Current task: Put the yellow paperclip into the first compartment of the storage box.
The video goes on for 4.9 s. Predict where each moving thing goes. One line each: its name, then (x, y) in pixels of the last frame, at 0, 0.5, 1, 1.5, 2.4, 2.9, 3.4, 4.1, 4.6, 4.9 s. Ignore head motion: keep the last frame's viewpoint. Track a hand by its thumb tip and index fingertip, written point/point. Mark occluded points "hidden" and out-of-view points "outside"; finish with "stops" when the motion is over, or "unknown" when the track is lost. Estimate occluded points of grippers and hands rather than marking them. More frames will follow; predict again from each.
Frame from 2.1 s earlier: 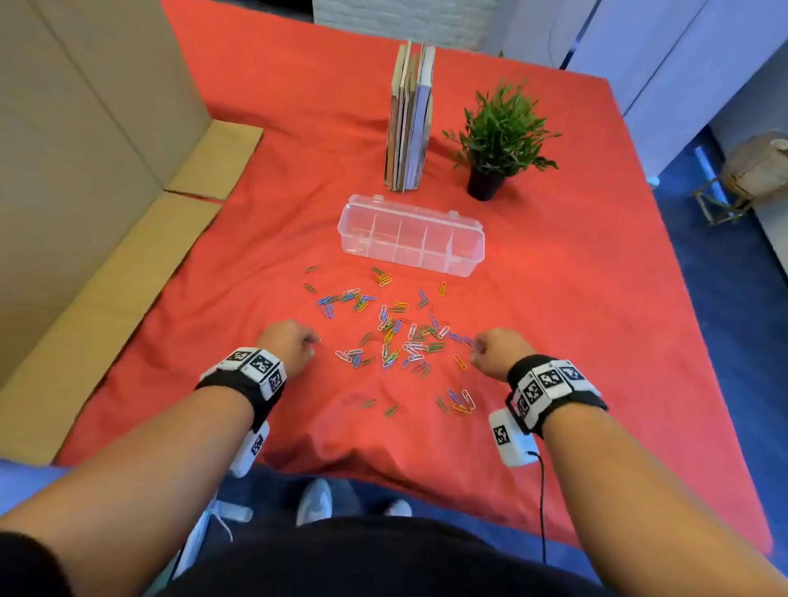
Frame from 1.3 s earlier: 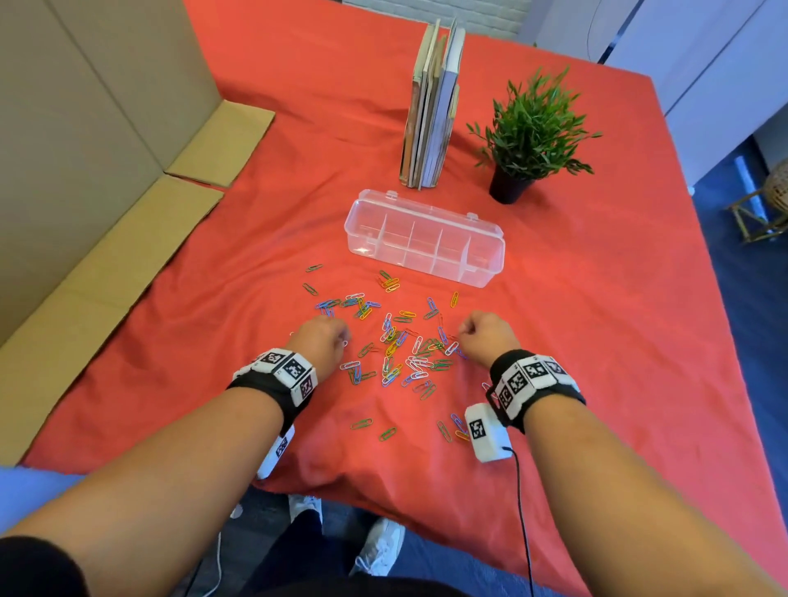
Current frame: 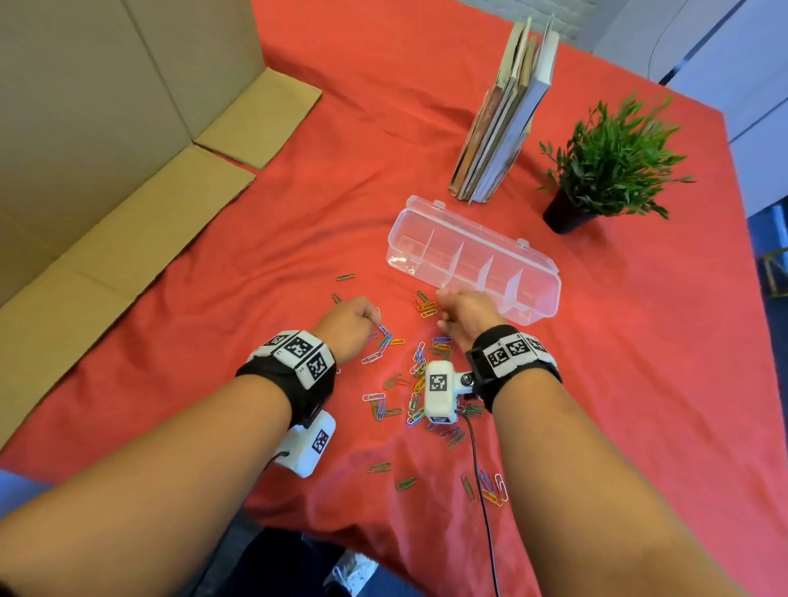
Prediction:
bunch of yellow paperclips: hidden hidden (490, 381) (497, 387) (509, 398) hidden hidden hidden hidden (456, 384)
left hand: (365, 325)/(378, 327) (390, 344)/(391, 344) (384, 346)/(403, 343) (433, 367)/(432, 356) (428, 389)/(426, 378) (389, 366)/(391, 357) (385, 358)/(395, 360) (384, 358)/(397, 358) (390, 383)/(389, 373) (380, 351)/(386, 356)
right hand: (438, 296)/(437, 297) (434, 339)/(437, 340) (493, 355)/(490, 361) (459, 387)/(439, 377) (501, 379)/(495, 370) (472, 394)/(464, 380) (494, 378)/(479, 368) (473, 379)/(479, 376) (430, 416)/(423, 406) (444, 391)/(454, 389)

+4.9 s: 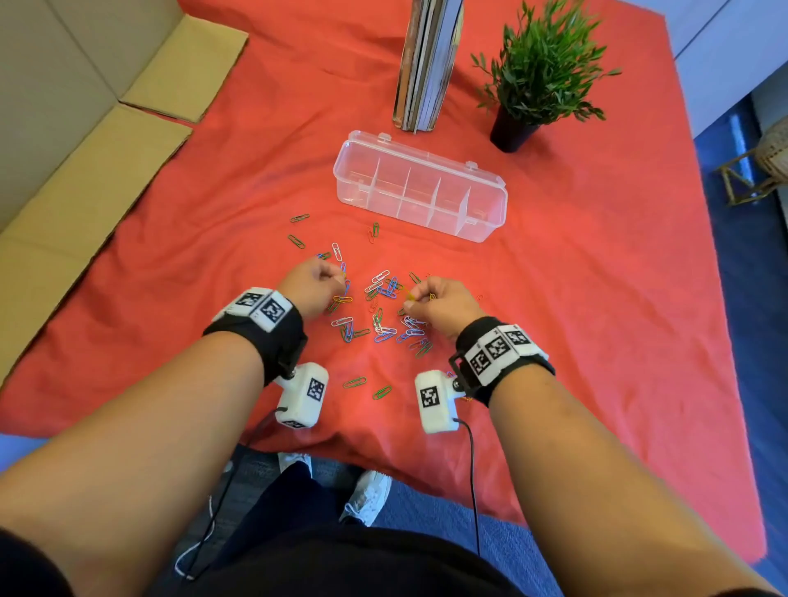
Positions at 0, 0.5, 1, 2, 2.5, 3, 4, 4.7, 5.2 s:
bunch of yellow paperclips: (341, 299) hidden hidden (342, 237) (348, 263) (355, 289) (349, 264) (344, 180) (359, 185)
bunch of yellow paperclips: (415, 298) (410, 302) (436, 285) (494, 248) (469, 268) (443, 289) hidden (416, 215) (405, 186)
left hand: (341, 280)/(346, 282) (323, 271)/(328, 284) (284, 291)/(300, 276) (351, 220)/(365, 208) (386, 335)/(400, 325) (373, 279)/(382, 276) (367, 247)/(375, 233) (345, 156)/(354, 155) (347, 140)/(348, 140)
right hand: (406, 307)/(413, 301) (394, 284)/(389, 276) (346, 304)/(347, 291) (472, 233)/(465, 232) (464, 396)/(463, 387) (445, 284)/(453, 285) (409, 232)/(410, 234) (422, 237)/(410, 208) (404, 175)/(397, 166)

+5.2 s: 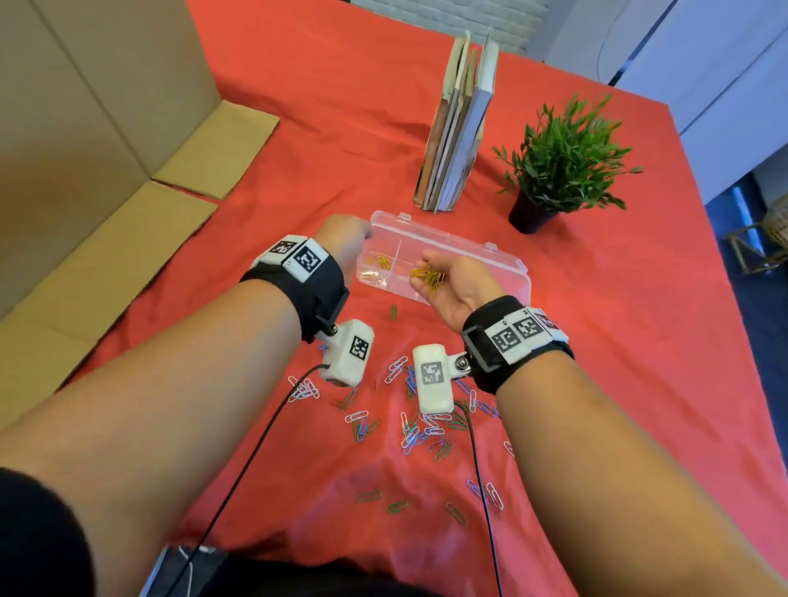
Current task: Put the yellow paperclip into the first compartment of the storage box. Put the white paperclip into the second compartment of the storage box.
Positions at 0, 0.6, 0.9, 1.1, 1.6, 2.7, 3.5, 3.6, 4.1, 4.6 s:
left hand: (372, 232)/(372, 229) (292, 278)/(297, 263) (309, 336)/(316, 316) (317, 382)/(322, 360) (376, 448)/(380, 404) (303, 385)/(306, 383) (318, 389)/(314, 376) (319, 388)/(316, 379) (288, 368)/(306, 364) (319, 394)/(324, 375)
right hand: (427, 265)/(421, 256) (395, 237)/(381, 226) (412, 297)/(398, 279) (439, 361)/(425, 348) (423, 439)/(417, 426) (392, 347)/(377, 346) (375, 345)/(373, 340) (379, 352)/(382, 347) (390, 347)/(379, 345) (440, 414)/(432, 412)

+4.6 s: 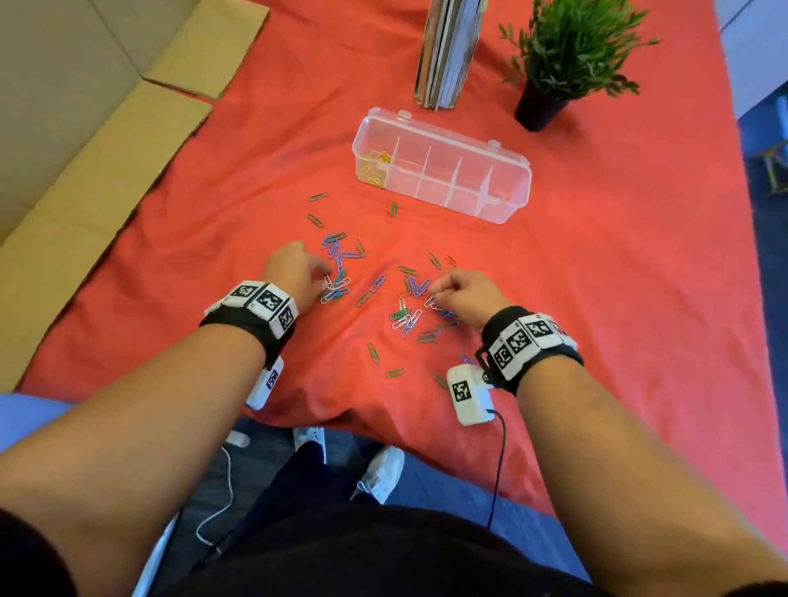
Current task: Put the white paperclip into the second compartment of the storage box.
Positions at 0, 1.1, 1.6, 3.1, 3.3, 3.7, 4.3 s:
bunch of white paperclips: hidden (322, 280) hidden (313, 304) (317, 305) (333, 295) (355, 281)
bunch of white paperclips: hidden hidden (433, 286) (448, 273) (461, 284) hidden hidden
left hand: (324, 283)/(329, 268) (334, 261)/(337, 268) (315, 269)/(333, 270) (319, 289)/(336, 279) (331, 268)/(342, 277) (336, 304)/(329, 302) (362, 290)/(370, 285)
right hand: (438, 298)/(430, 295) (453, 290)/(451, 296) (424, 288)/(426, 292) (445, 287)/(453, 276) (460, 284)/(449, 270) (425, 293)/(421, 293) (449, 288)/(450, 291)

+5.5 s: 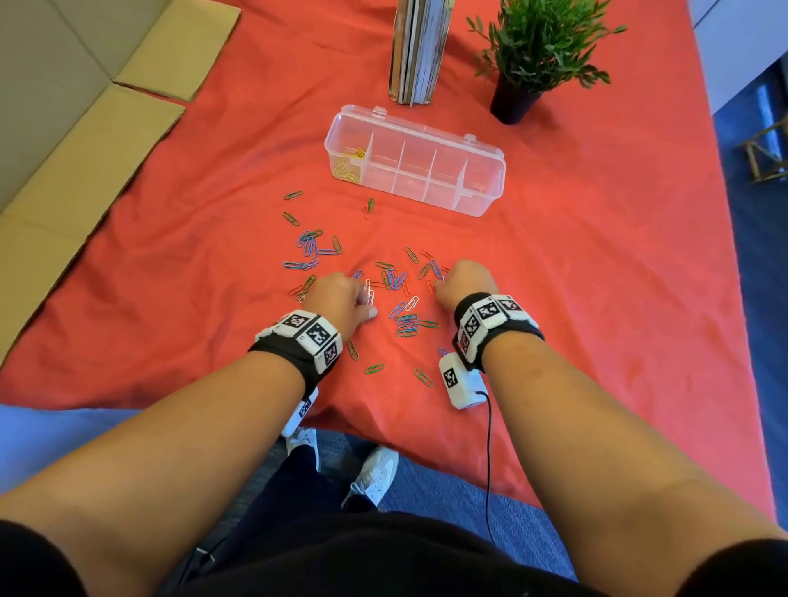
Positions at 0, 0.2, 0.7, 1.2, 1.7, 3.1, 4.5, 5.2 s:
bunch of white paperclips: (367, 293) (372, 295) (336, 249) (341, 272) hidden (399, 320) (331, 214) (304, 193)
bunch of white paperclips: hidden hidden (434, 293) hidden hidden hidden (434, 197) (391, 146)
left hand: (375, 309)/(364, 305) (371, 304)/(364, 306) (336, 264)/(330, 262) (350, 244)/(356, 264) (376, 295)/(361, 301) (421, 308)/(435, 306) (338, 194)/(356, 193) (306, 161)/(318, 154)
right hand: (442, 281)/(452, 282) (432, 277)/(435, 284) (431, 262)/(420, 265) (414, 300)/(423, 284) (418, 295)/(421, 298) (471, 348)/(477, 355) (435, 175)/(419, 178) (393, 131)/(387, 126)

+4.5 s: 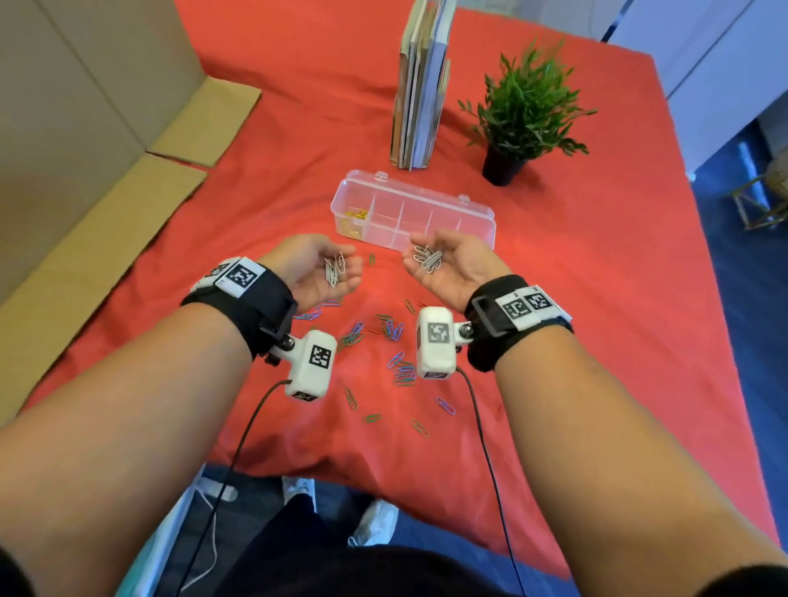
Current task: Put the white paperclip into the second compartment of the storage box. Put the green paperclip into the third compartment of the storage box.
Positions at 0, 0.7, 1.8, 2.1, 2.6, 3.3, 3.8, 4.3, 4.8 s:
bunch of white paperclips: (334, 268) (310, 249) (382, 228) stops
bunch of white paperclips: (427, 257) (390, 208) hidden hidden hidden hidden hidden hidden hidden
left hand: (340, 255)/(356, 254) (312, 224)/(323, 218) (354, 197)/(359, 191) (303, 266)/(305, 241) (331, 358)/(340, 314) (316, 386)/(316, 342) (292, 300)/(296, 282) (301, 280)/(314, 267) (303, 298)/(313, 291)
right hand: (428, 238)/(413, 241) (392, 196)/(386, 191) (407, 271)/(396, 266) (369, 276)/(364, 258) (384, 350)/(371, 332) (420, 382)/(406, 378) (409, 359)/(399, 344) (428, 308)/(431, 299) (423, 316)/(413, 312)

